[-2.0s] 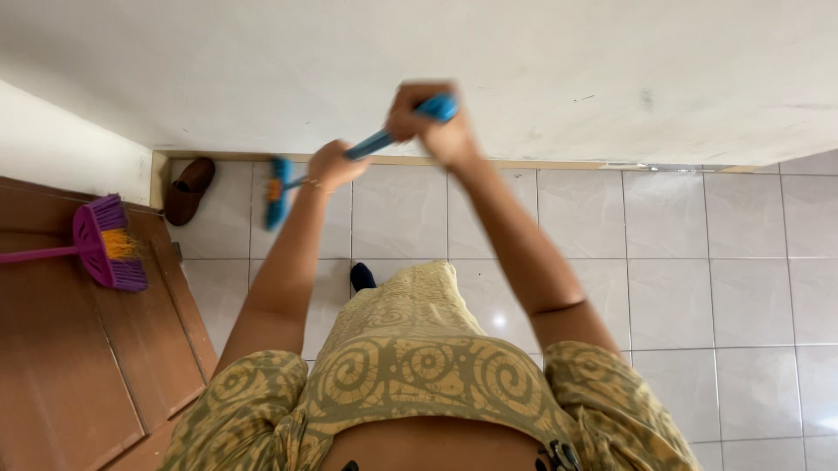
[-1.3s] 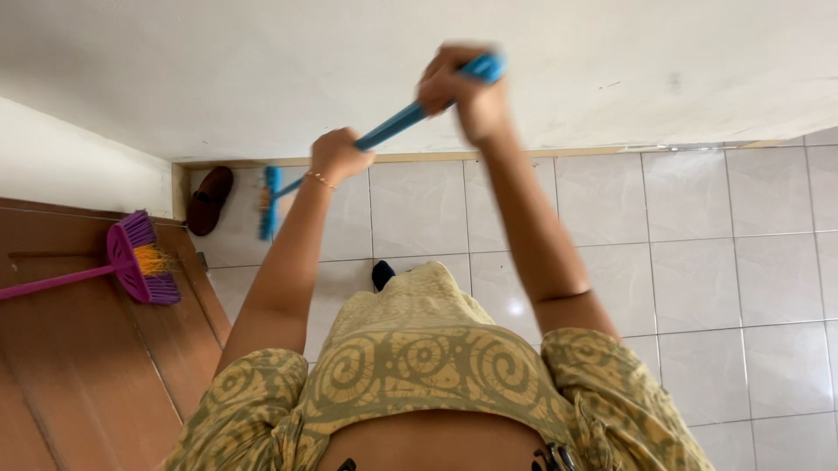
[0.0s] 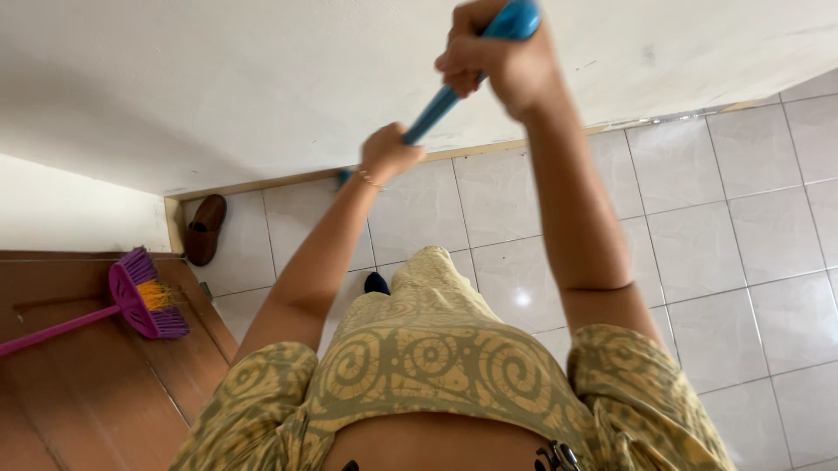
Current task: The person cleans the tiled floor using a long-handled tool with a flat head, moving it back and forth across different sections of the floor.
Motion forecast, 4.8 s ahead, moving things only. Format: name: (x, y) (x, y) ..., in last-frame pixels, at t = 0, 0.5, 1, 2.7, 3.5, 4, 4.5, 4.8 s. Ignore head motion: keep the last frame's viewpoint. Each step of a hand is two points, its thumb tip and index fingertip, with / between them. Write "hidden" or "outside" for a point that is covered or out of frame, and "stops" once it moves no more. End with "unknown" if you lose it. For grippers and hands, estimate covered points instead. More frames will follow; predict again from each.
blue long-handled broom: (418, 130) (439, 129) (406, 139) (329, 157) (388, 123) (440, 148) (377, 165) (375, 201)
left hand: (416, 150)/(406, 153) (450, 144)/(432, 160) (414, 150)/(398, 168) (336, 163)/(330, 174) (398, 135)/(381, 159) (461, 158)/(443, 178) (385, 167)/(372, 177) (379, 198)/(367, 210)
right hand: (442, 62)/(460, 72) (429, 52)/(439, 57) (417, 73)/(436, 83) (375, 102)/(380, 115) (403, 42)/(407, 63) (418, 78)/(432, 98) (466, 46)/(439, 102) (415, 165)/(422, 175)

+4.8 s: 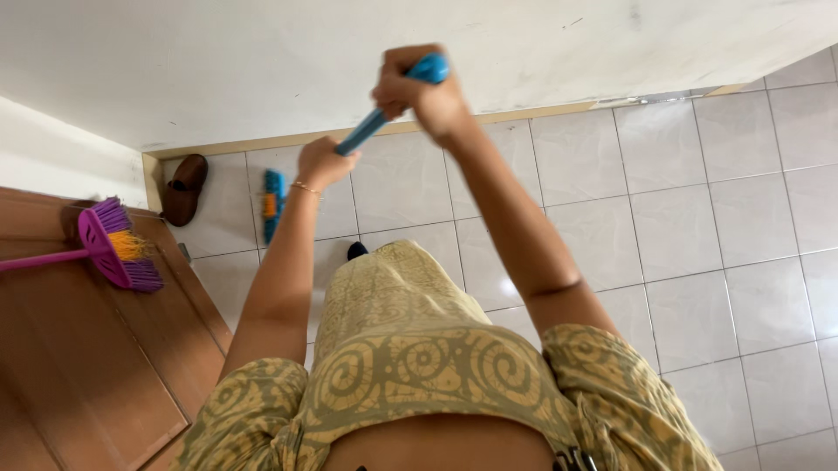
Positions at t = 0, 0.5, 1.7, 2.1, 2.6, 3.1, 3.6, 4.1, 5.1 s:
blue long-handled broom: (351, 143) (452, 155) (358, 144) (400, 172) (411, 175) (371, 174) (420, 171) (389, 179) (399, 213)
left hand: (360, 152)/(348, 164) (468, 156)/(442, 177) (361, 162)/(349, 176) (409, 178)/(391, 190) (436, 172)/(420, 188) (379, 173)/(370, 184) (437, 170)/(421, 191) (398, 178)/(387, 194) (402, 204)/(392, 219)
right hand: (385, 81)/(391, 93) (438, 115)/(470, 123) unknown

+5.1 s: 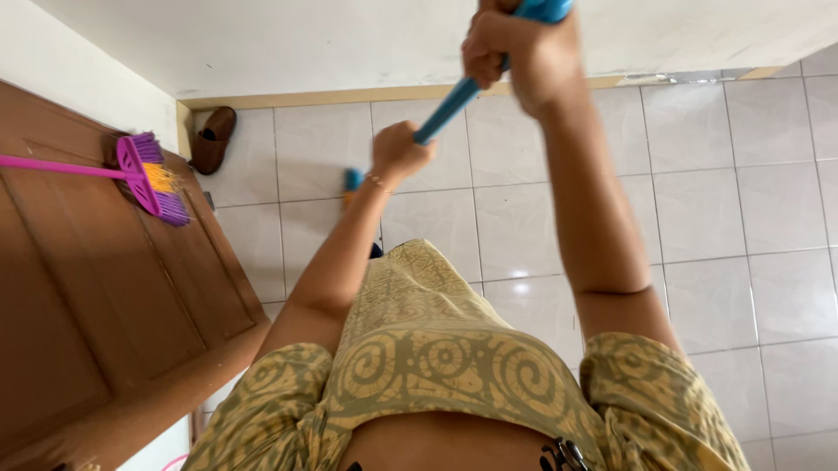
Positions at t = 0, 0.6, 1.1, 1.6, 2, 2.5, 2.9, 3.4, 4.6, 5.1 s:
blue long-handled broom: (429, 128) (440, 149) (457, 170) (392, 170) (440, 172) (435, 174) (383, 185) (439, 213) (445, 257) (444, 263)
left hand: (429, 140)/(417, 156) (444, 148)/(430, 168) (469, 170)/(450, 189) (402, 169)/(386, 187) (449, 177)/(432, 186) (448, 172)/(429, 191) (392, 189)/(375, 202) (467, 200)/(461, 202) (452, 246)/(425, 255) (447, 250)/(428, 254)
right hand: (475, 41)/(489, 57) (506, 55)/(513, 78) (483, 92)/(489, 111) (458, 87)/(463, 118) (476, 87)/(484, 114) (474, 98)/(481, 118) (427, 129)/(438, 148) (355, 180)/(386, 180) (510, 215)/(515, 245) (495, 258)/(503, 277)

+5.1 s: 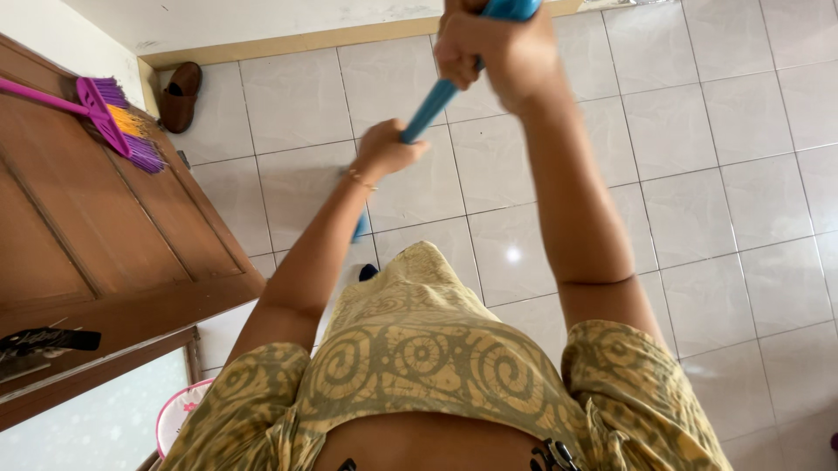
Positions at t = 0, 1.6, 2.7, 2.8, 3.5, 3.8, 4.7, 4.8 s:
blue long-handled broom: (415, 128) (374, 132) (372, 133) (330, 153) (346, 96) (359, 161) (450, 234) (415, 235)
left hand: (422, 146)/(405, 155) (377, 145)/(363, 154) (376, 148)/(363, 161) (336, 162)/(332, 168) (464, 159)/(458, 164) (368, 168)/(356, 178) (450, 219)/(433, 231) (413, 222)/(402, 234)
right hand: (450, 45)/(460, 62) (434, 4)/(434, 48) unknown

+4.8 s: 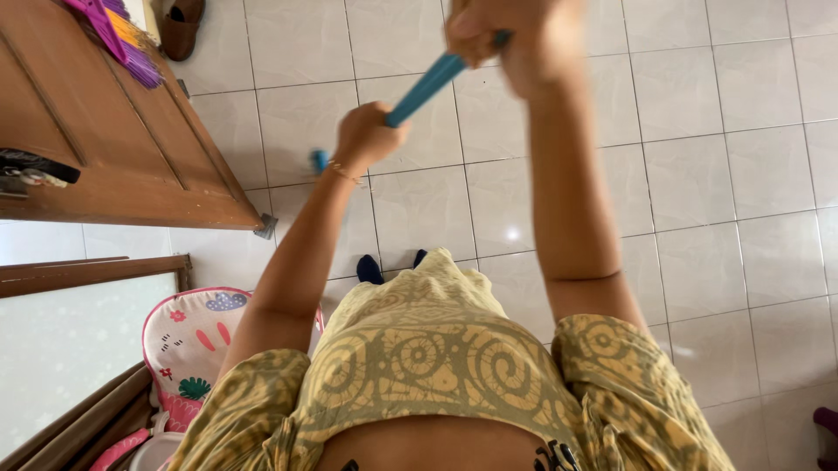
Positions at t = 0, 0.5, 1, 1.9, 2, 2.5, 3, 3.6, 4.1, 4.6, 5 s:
blue long-handled broom: (401, 113) (453, 132) (375, 126) (414, 137) (381, 150) (484, 188) (431, 205) (470, 223) (383, 222) (478, 239) (399, 220)
left hand: (404, 127)/(393, 141) (470, 138)/(454, 155) (380, 137)/(367, 150) (429, 147)/(411, 165) (387, 156)/(375, 169) (484, 182)/(471, 193) (432, 197)/(414, 205) (492, 211)/(476, 224) (387, 212)/(378, 222) (497, 224)/(481, 234) (404, 211)/(390, 221)
right hand: (465, 20)/(482, 38) (435, 48)/(447, 66) (425, 35)/(425, 56) (408, 51)/(425, 69) (448, 60)/(467, 84) (568, 140)/(582, 163) (540, 155)/(546, 176) (446, 201)/(465, 215) (453, 184)/(457, 204) (456, 221)/(467, 218) (475, 172)/(478, 197)

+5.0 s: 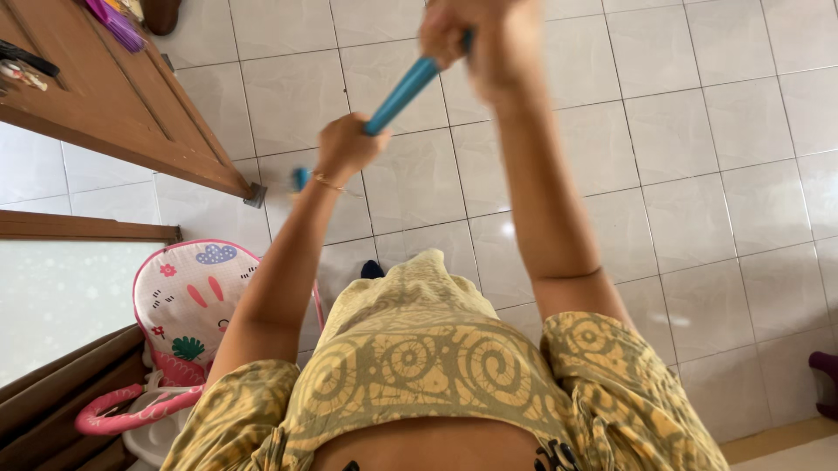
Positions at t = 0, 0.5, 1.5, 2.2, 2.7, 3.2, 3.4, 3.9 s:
blue long-handled broom: (380, 120) (439, 129) (463, 176) (442, 220) (528, 227) (451, 240) (529, 240) (469, 236)
left hand: (387, 136)/(374, 149) (459, 141)/(448, 147) (461, 177)/(446, 186) (434, 206)/(425, 215) (536, 211)/(516, 229) (438, 229)/(429, 236) (525, 229)/(503, 240) (456, 226)/(442, 234)
right hand: (444, 10)/(449, 39) (406, 58)/(430, 51) (517, 125)/(528, 145) (534, 185)/(557, 200) (540, 217)/(569, 232) (548, 206)/(574, 216) (592, 207)/(613, 224) (609, 144)/(589, 187)

